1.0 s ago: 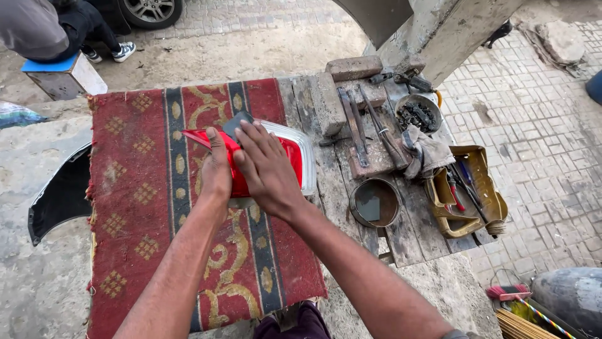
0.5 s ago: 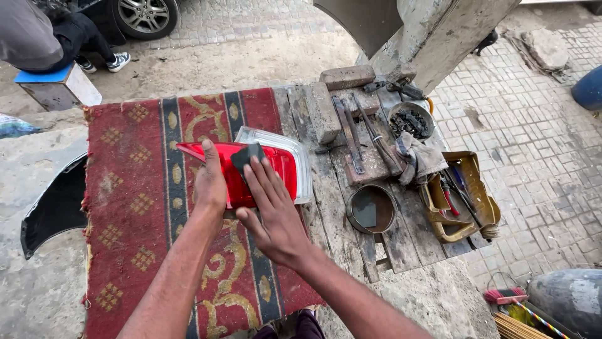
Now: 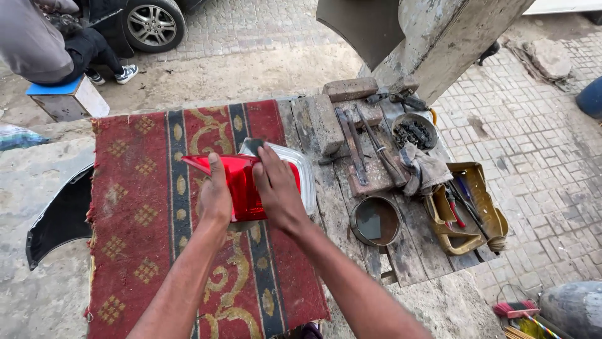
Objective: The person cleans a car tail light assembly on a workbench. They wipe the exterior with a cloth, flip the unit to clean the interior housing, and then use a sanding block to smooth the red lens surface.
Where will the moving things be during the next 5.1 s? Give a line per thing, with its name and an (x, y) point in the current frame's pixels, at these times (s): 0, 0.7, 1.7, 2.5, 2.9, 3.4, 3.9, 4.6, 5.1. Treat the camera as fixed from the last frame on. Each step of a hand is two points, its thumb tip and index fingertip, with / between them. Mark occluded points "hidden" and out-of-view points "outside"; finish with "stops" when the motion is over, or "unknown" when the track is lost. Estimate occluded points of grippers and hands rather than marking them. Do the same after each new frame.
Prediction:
red tail light lens: (243, 186) (246, 183) (238, 187) (251, 184) (248, 184) (247, 187) (244, 186) (233, 190) (229, 196)
dark sandpaper piece: (255, 150) (254, 148) (276, 165) (278, 182) (279, 206) (262, 177) (245, 161) (269, 160) (279, 191)
left hand: (223, 151)/(236, 176) (236, 147)/(264, 168) (223, 157)/(247, 173) (232, 158)/(252, 173) (229, 157)/(252, 175) (231, 157)/(255, 179) (229, 161)/(251, 175) (215, 163)/(236, 179) (208, 163)/(223, 181)
right hand: (253, 167)/(259, 147) (248, 166)/(261, 143) (258, 207)/(273, 171) (280, 217)/(273, 188) (274, 220)/(276, 192) (255, 202)/(261, 157) (234, 194)/(246, 152) (252, 190)/(267, 161) (264, 216)/(281, 183)

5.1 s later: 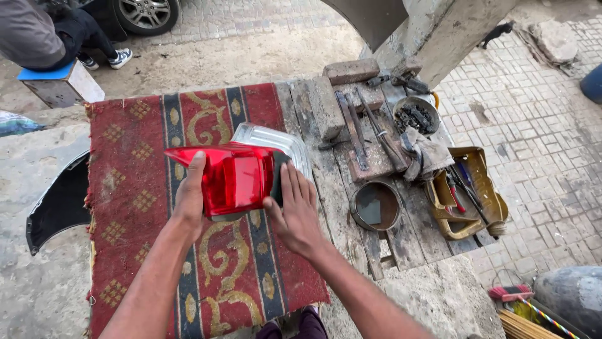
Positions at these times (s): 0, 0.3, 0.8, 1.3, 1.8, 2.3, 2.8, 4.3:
red tail light lens: (229, 178) (219, 181) (214, 186) (214, 184) (219, 184) (226, 179) (229, 181) (235, 174)
dark sandpaper piece: (279, 174) (264, 174) (272, 179) (254, 155) (274, 185) (283, 157) (284, 190) (265, 140)
left hand: (206, 144)/(222, 164) (207, 149)/(212, 173) (199, 158)/(204, 179) (213, 150)/(213, 174) (207, 153)/(209, 178) (222, 145)/(219, 171) (213, 152)/(217, 172) (238, 141)/(233, 171)
right hand: (264, 199)/(281, 166) (241, 207)/(263, 165) (254, 200)/(273, 169) (231, 188)/(254, 149) (253, 212)/(271, 178) (266, 166)/(281, 149) (271, 212)/(289, 179) (257, 161)/(264, 141)

